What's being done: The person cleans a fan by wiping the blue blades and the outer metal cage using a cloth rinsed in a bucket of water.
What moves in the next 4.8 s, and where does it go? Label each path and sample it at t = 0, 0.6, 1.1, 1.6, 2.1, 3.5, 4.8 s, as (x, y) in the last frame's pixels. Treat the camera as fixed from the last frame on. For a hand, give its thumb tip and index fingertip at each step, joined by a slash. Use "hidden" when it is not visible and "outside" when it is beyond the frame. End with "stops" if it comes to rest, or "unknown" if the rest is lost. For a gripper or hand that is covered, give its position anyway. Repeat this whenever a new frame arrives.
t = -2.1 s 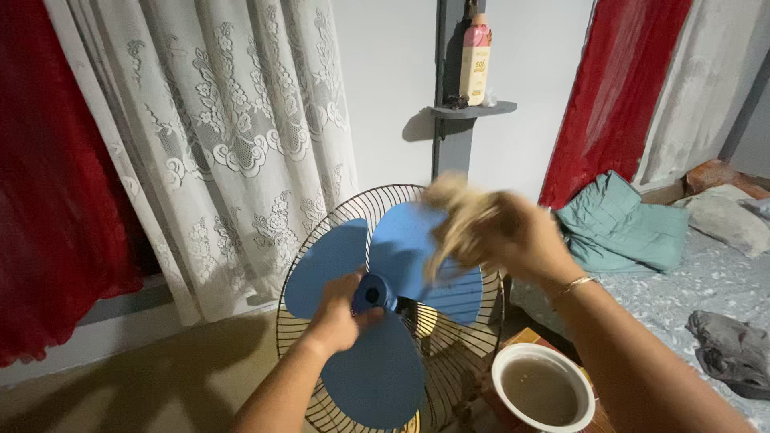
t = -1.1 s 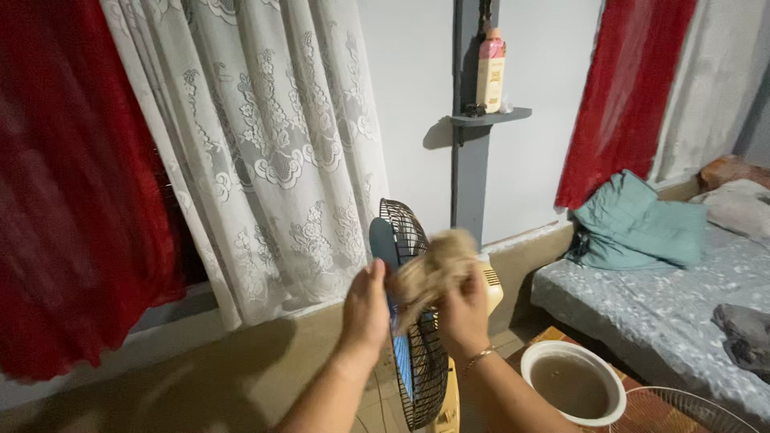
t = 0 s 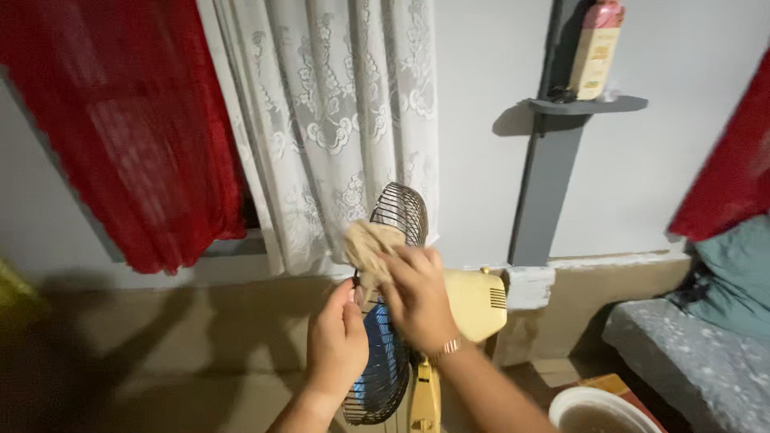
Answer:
beige cleaning cloth: (372, 249) (399, 238) (402, 241) (427, 281) (379, 215) (427, 260) (443, 188)
pedestal fan with blue blades: (407, 310) (415, 304) (415, 301) (411, 299) (404, 307) (433, 304) (440, 315)
left hand: (351, 295)/(352, 280) (358, 288)/(360, 276) (358, 293)/(358, 290) (352, 292)/(356, 278) (348, 295)/(354, 284) (391, 254)/(363, 244) (397, 270)/(367, 254)
right hand: (390, 283)/(385, 257) (393, 264)/(394, 254) (381, 258)/(383, 262) (428, 301)/(425, 295) (389, 227)/(376, 223) (427, 281)/(420, 269) (446, 218)/(439, 207)

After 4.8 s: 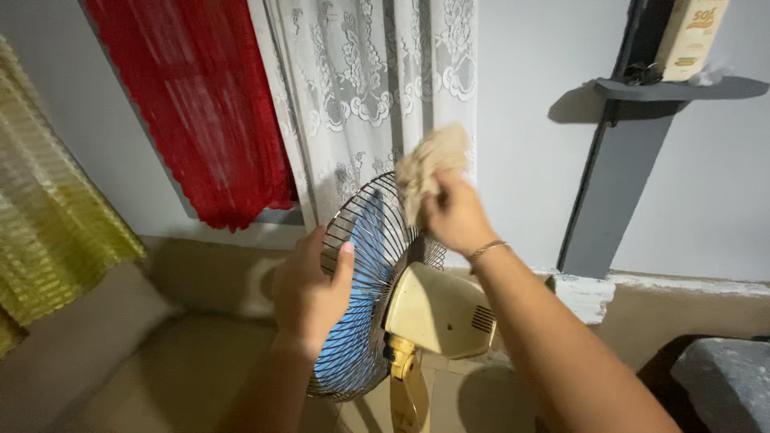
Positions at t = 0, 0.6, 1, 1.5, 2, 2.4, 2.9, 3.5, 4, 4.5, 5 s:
beige cleaning cloth: (430, 166) (481, 266) (460, 284) (474, 283) (449, 278) (315, 273) (265, 292) (251, 252) (264, 292) (317, 296) (368, 339)
pedestal fan with blue blades: (391, 298) (394, 293) (371, 315) (370, 316) (359, 316) (365, 315) (382, 307) (354, 323) (367, 309) (364, 313) (356, 312)
left hand: (349, 245)/(324, 225) (342, 256)/(315, 239) (274, 369)/(272, 341) (289, 309)/(264, 277) (273, 347)/(247, 324) (285, 336)/(266, 310) (286, 339)/(267, 311) (285, 346)/(268, 318) (284, 351)/(264, 322) stops
right hand: (429, 199)/(424, 186) (489, 265)/(473, 269) (472, 277)/(467, 269) (481, 284)/(479, 274) (460, 275)/(461, 259) (343, 331)/(334, 314) (296, 330)/(280, 285) (279, 279)/(270, 250) (281, 320)/(270, 281) (312, 336)/(286, 295) (352, 357)/(353, 352)

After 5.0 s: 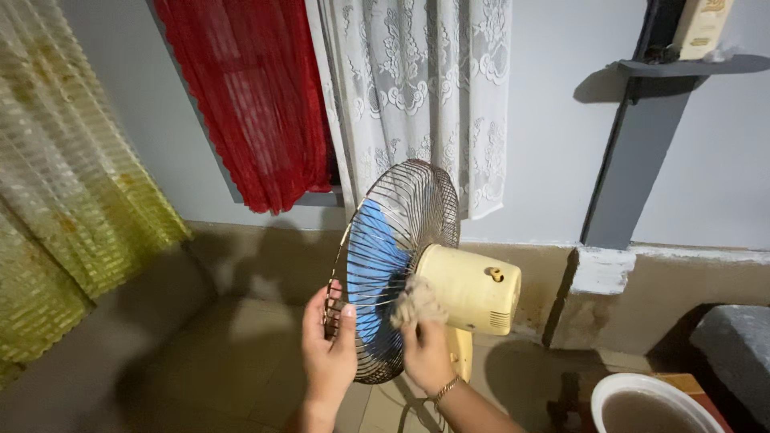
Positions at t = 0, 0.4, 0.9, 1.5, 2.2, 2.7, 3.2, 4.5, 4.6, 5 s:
beige cleaning cloth: (416, 303) (409, 299) (419, 286) (423, 283) (428, 295) (421, 284) (427, 275) (419, 309) (398, 316) (426, 305)
left hand: (349, 307)/(334, 287) (352, 309)/(340, 290) (350, 314)/(339, 292) (352, 315)/(339, 290) (356, 324)/(345, 302) (354, 332)/(346, 316) (352, 331)/(343, 307) (357, 332)/(346, 306) (358, 334)/(348, 306) (360, 337)/(352, 311)
right hand: (404, 319)/(403, 315) (397, 315)/(388, 305) (419, 299)/(417, 286) (420, 305)/(418, 305) (411, 320)/(412, 317) (410, 303)/(410, 310) (412, 288)/(411, 288) (406, 316)/(405, 311) (394, 328)/(399, 322) (413, 314)/(416, 307)

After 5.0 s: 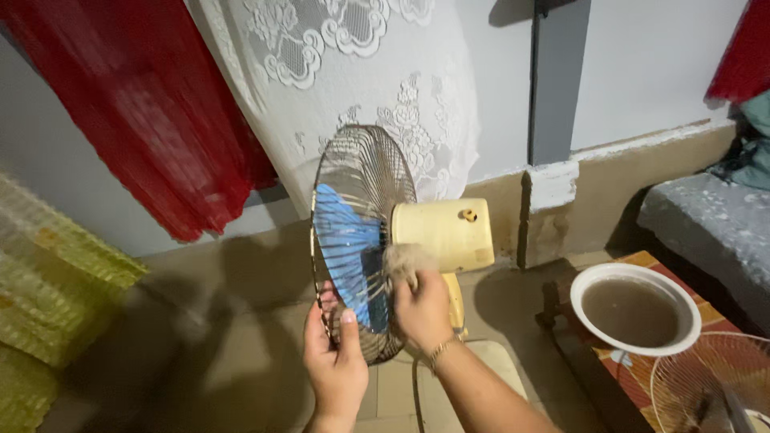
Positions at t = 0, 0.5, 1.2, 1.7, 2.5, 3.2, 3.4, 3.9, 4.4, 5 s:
beige cleaning cloth: (407, 263) (414, 231) (396, 193) (437, 311) (529, 315) (363, 202) (387, 225) (401, 224) (382, 197) (367, 228)
pedestal fan with blue blades: (385, 238) (384, 242) (381, 252) (395, 252) (390, 260) (386, 253) (385, 252) (384, 258) (391, 272) (395, 255)
left hand: (348, 313)/(333, 290) (352, 311)/(339, 287) (353, 311)/(339, 288) (358, 314)/(319, 280) (341, 315)/(292, 277) (337, 324)/(299, 295) (344, 297)/(303, 252) (331, 214)/(294, 216) (326, 269)/(310, 269) (313, 267)/(313, 258)
right hand: (396, 276)/(397, 268) (396, 246)/(403, 244) (379, 206)/(377, 208) (427, 313)/(424, 292) (539, 299)/(532, 296) (360, 231)/(370, 225) (374, 244)/(375, 224) (398, 229)/(392, 214) (372, 221)/(371, 213) (366, 253)/(358, 235)

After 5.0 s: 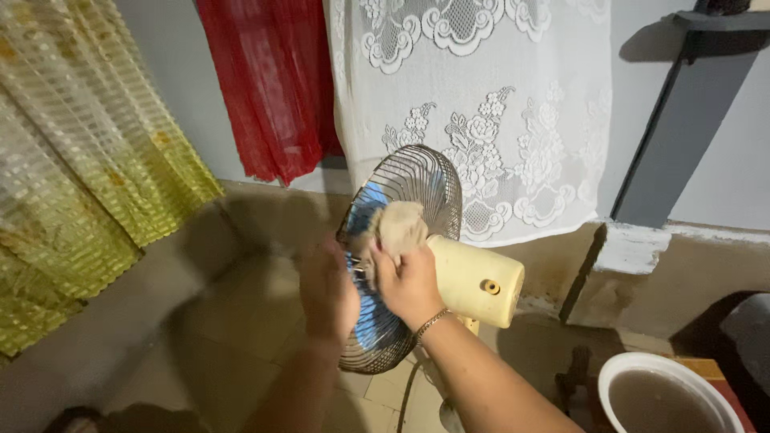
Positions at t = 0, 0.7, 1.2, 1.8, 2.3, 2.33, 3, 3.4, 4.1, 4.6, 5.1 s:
beige cleaning cloth: (397, 231) (406, 208) (371, 188) (361, 195) (352, 291) (356, 296) (408, 266) (437, 227) (420, 243) (388, 166) (382, 155)
pedestal fan with blue blades: (415, 265) (406, 270) (404, 280) (395, 277) (403, 274) (403, 277) (388, 272) (384, 272) (402, 269) (393, 261) (391, 259)
left hand: (336, 251)/(341, 243) (327, 247)/(344, 244) (319, 248)/(351, 236) (306, 240)/(358, 241) (300, 225)/(359, 231) (313, 226)/(359, 230) (337, 236)/(338, 232) (334, 232)/(333, 228) (358, 186)/(350, 176) (359, 195)/(355, 180) (363, 200)/(360, 182)
right hand: (389, 254)/(387, 235) (393, 224)/(394, 218) (358, 222)/(365, 218) (364, 227)/(363, 197) (352, 330)/(344, 305) (355, 333)/(347, 308) (410, 270)/(414, 249) (426, 196)/(441, 209) (401, 261)/(408, 247) (387, 184)/(383, 169) (378, 163)/(375, 147)

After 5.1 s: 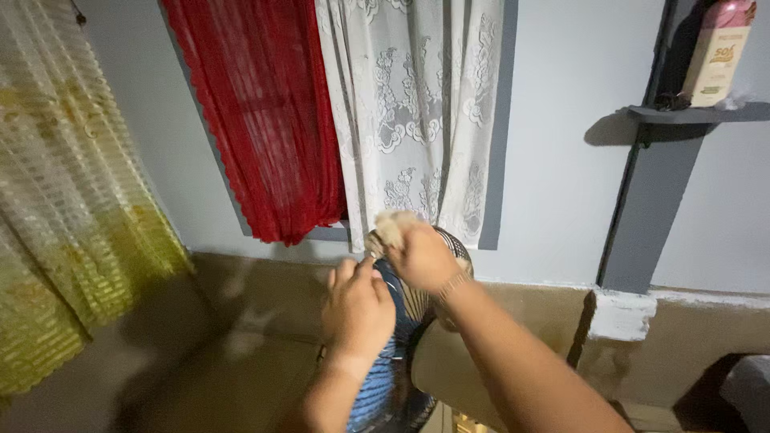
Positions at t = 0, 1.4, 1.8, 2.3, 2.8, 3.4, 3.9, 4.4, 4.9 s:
beige cleaning cloth: (393, 230) (418, 286) (434, 245) (466, 258) (450, 302) (456, 307) (446, 332) (477, 297) (451, 353)
pedestal fan with blue blades: (409, 334) (396, 347) (394, 343) (407, 348) (408, 348) (398, 332) (399, 332) (392, 326) (389, 329)
left hand: (378, 275)/(373, 256) (372, 256)/(375, 257) (382, 261)/(367, 256) (393, 258)/(371, 249) (391, 260)/(365, 245) (396, 270)/(367, 238) (384, 270)/(376, 233) (413, 253)/(393, 228) (415, 257)/(393, 227)
right hand: (390, 238)/(386, 222) (413, 309)/(409, 297) (424, 254)/(421, 246) (476, 248)/(470, 242) (453, 330)/(448, 313) (447, 333)/(446, 311) (418, 351)/(418, 340) (478, 299)/(481, 297) (463, 375)/(457, 377)

